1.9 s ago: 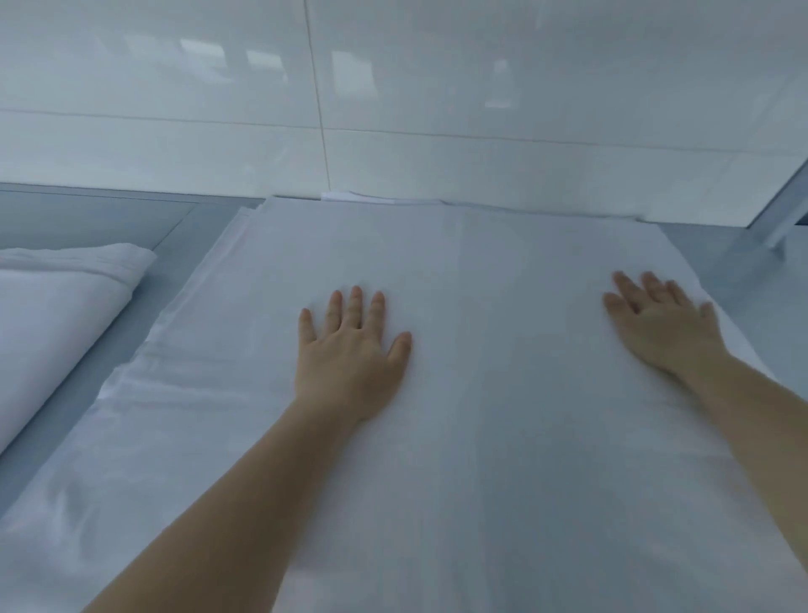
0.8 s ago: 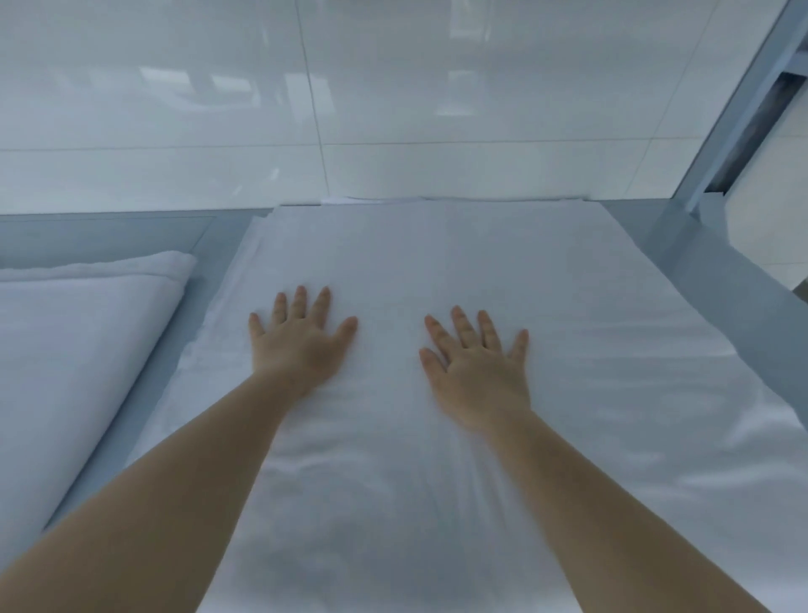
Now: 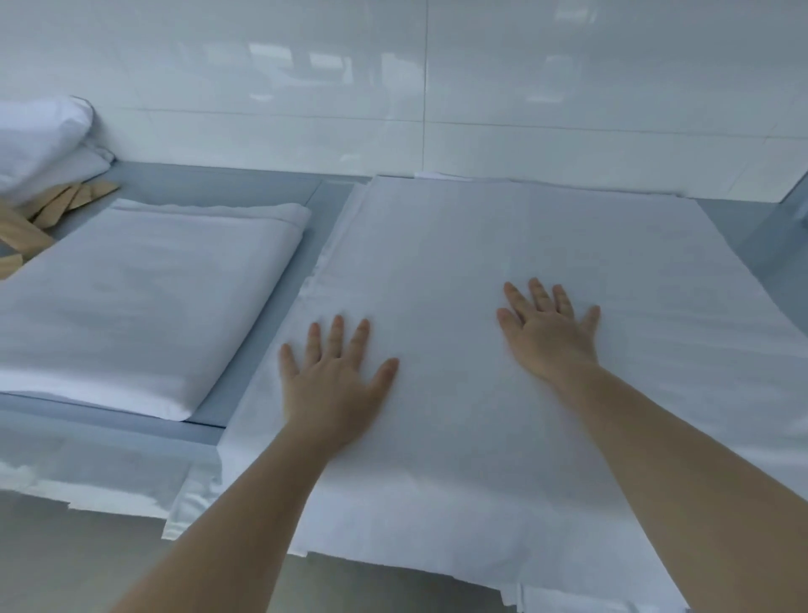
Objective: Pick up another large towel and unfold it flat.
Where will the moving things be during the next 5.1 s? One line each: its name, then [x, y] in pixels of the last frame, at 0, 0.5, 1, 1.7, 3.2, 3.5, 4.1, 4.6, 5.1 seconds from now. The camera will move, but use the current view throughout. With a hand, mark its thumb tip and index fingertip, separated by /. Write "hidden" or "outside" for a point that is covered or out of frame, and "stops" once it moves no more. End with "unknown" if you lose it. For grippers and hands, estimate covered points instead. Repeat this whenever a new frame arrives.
large white towel: [530, 348] [530, 348] [518, 338] [519, 340] [532, 319] [521, 313] [524, 314] [537, 317] [528, 318]
left hand: [389, 361]/[362, 316] [365, 363]/[342, 327] [506, 434]/[460, 366] [466, 397]/[407, 338] [507, 405]/[490, 357] [508, 413]/[478, 355] [494, 534]/[504, 435] [316, 474]/[359, 403] [501, 492]/[515, 415]
right hand: [503, 309]/[509, 282] [760, 405]/[776, 374] [633, 439]/[646, 391] [681, 411]/[703, 370] [507, 378]/[511, 338] [706, 428]/[707, 387] [531, 509]/[520, 443] [549, 512]/[524, 436] [599, 542]/[562, 476]

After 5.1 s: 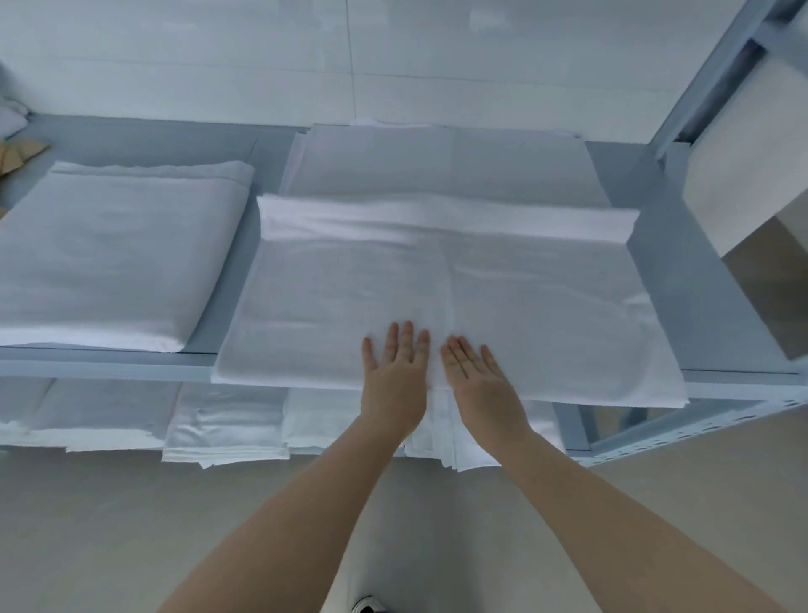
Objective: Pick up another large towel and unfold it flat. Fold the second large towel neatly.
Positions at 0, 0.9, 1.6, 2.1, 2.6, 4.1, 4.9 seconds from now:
large white towel: [444, 253] [447, 254] [468, 271] [486, 338] [511, 373] [436, 264] [435, 283]
left hand: [415, 374]/[422, 324] [363, 390]/[406, 333] [326, 418]/[337, 411] [209, 386]/[242, 374] [234, 170]/[223, 198] [368, 177]/[358, 191] [454, 219]/[448, 193]
right hand: [474, 394]/[455, 359] [595, 407]/[566, 358] [673, 425]/[660, 401] outside outside [509, 191]/[525, 203] [456, 210]/[451, 191]

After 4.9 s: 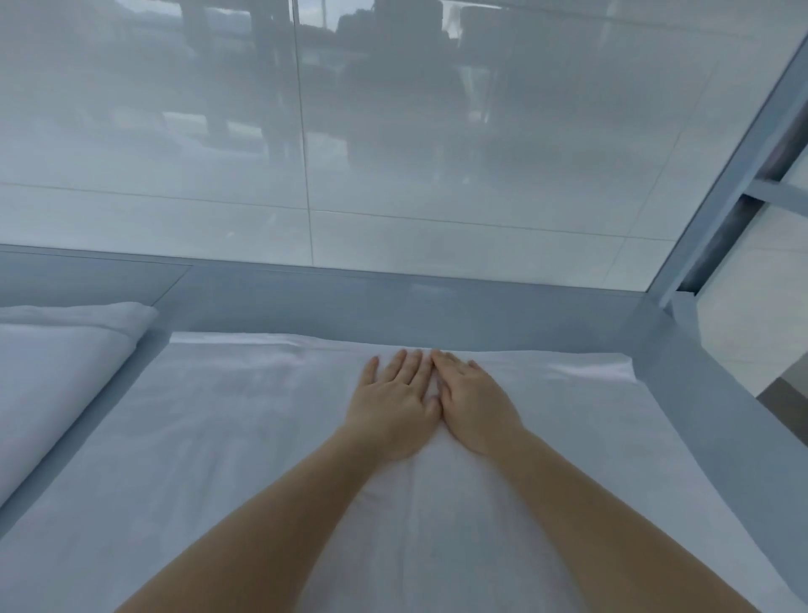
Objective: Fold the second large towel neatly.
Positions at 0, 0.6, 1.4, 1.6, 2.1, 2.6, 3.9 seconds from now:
large white towel: [410, 480] [410, 480] [410, 480] [410, 480] [407, 486] [411, 518] [413, 531]
left hand: [435, 388]/[426, 349] [478, 489]/[436, 423] outside/[421, 606] outside/[405, 612] outside/[354, 612] outside [417, 611]/[376, 506]
right hand: [437, 375]/[429, 346] [498, 443]/[487, 403] outside outside outside outside outside/[556, 542]

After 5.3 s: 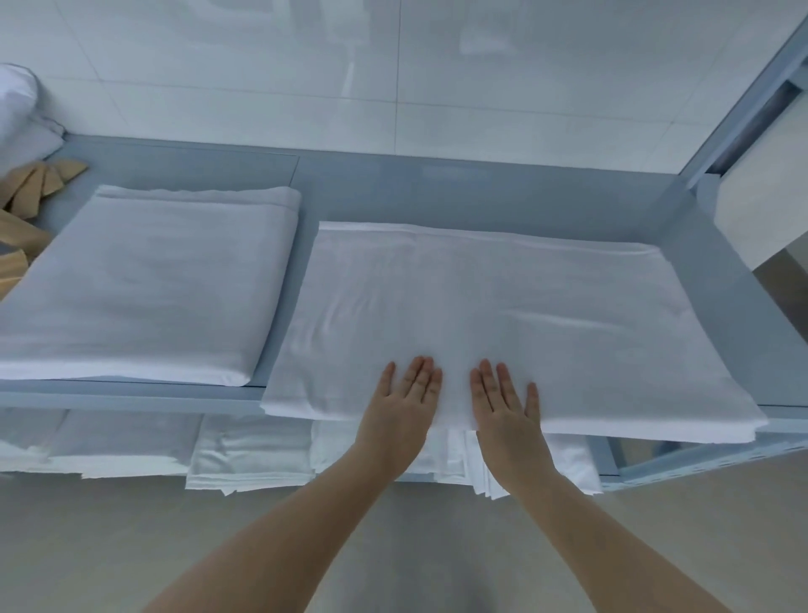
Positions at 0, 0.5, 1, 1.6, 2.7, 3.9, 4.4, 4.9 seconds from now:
large white towel: [499, 326] [499, 326] [499, 326] [499, 326] [498, 328] [519, 327] [507, 300] [506, 280]
left hand: [411, 401]/[432, 367] [383, 412]/[360, 345] [403, 335]/[359, 287] [397, 329]/[345, 287] [502, 358]/[455, 319] [449, 275]/[440, 238] [455, 249]/[442, 212] [462, 222]/[444, 194]
right hand: [490, 416]/[481, 364] [467, 383]/[485, 345] [411, 295]/[466, 263] [309, 268]/[304, 245] [498, 301]/[493, 273] [508, 286]/[511, 255] [505, 272]/[519, 245] [501, 250]/[518, 226]

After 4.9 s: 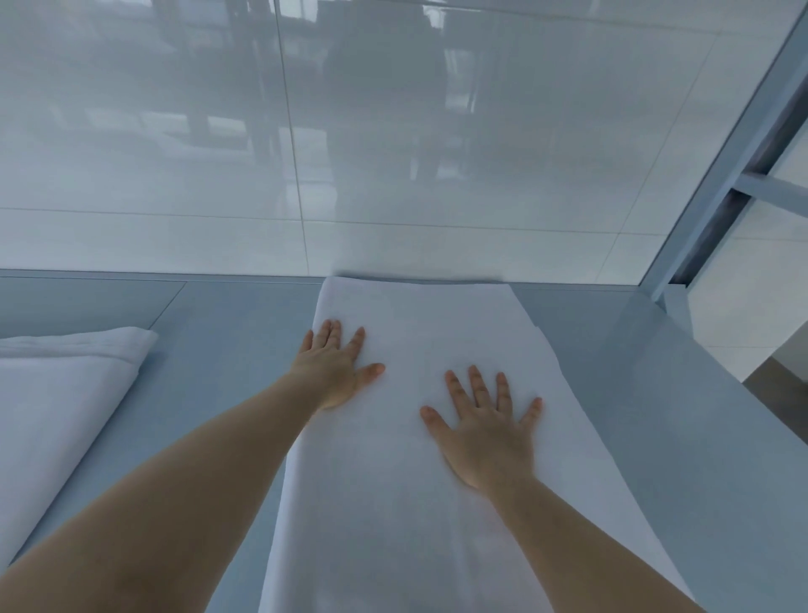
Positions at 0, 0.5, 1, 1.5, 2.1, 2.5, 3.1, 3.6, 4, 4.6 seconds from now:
large white towel: [442, 449] [457, 481] [457, 481] [457, 481] [457, 481] [457, 481] [457, 481] [442, 533] outside hidden
left hand: [379, 362]/[358, 323] [398, 509]/[343, 428] [365, 486]/[338, 432] [389, 496]/[338, 428] [379, 558]/[354, 473] outside outside outside unknown
right hand: [430, 404]/[453, 365] [423, 394]/[443, 358] [366, 457]/[355, 416] [532, 469]/[552, 422] [456, 540]/[468, 469] [439, 588]/[432, 515] outside outside outside unknown

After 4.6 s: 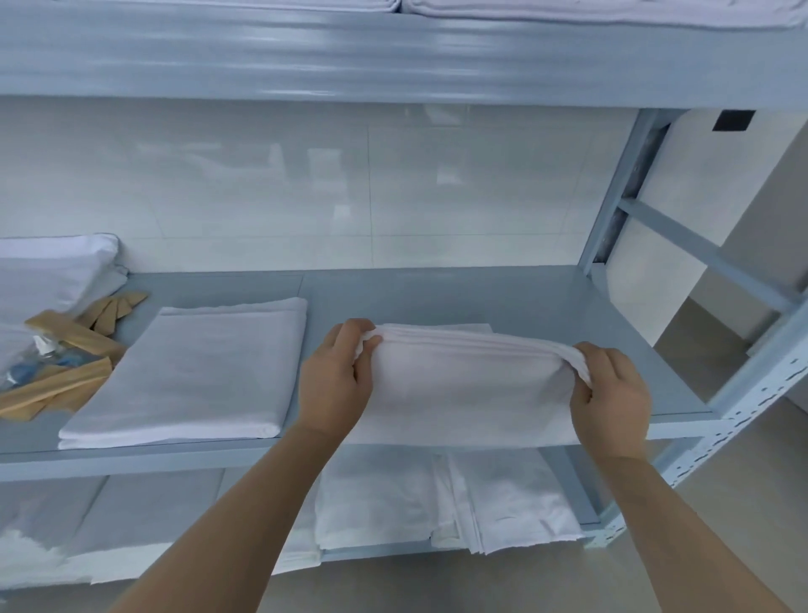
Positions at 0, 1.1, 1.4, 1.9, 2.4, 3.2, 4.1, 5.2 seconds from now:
large white towel: [470, 389] [434, 395] [431, 382] [424, 377] [424, 377] [434, 378] [419, 351] [419, 352]
left hand: [367, 336]/[366, 330] [359, 345]/[354, 350] [358, 328]/[354, 332] [378, 328]/[371, 311] [396, 342]/[391, 325] [401, 360]/[391, 342] [385, 371]/[377, 353] [387, 379]/[370, 361]
right hand: [592, 381]/[581, 351] [474, 342]/[481, 344] [480, 321]/[485, 325] [437, 331]/[443, 316] [418, 345]/[419, 330] [423, 384]/[436, 360] [408, 359]/[416, 341] [445, 361]/[452, 343]

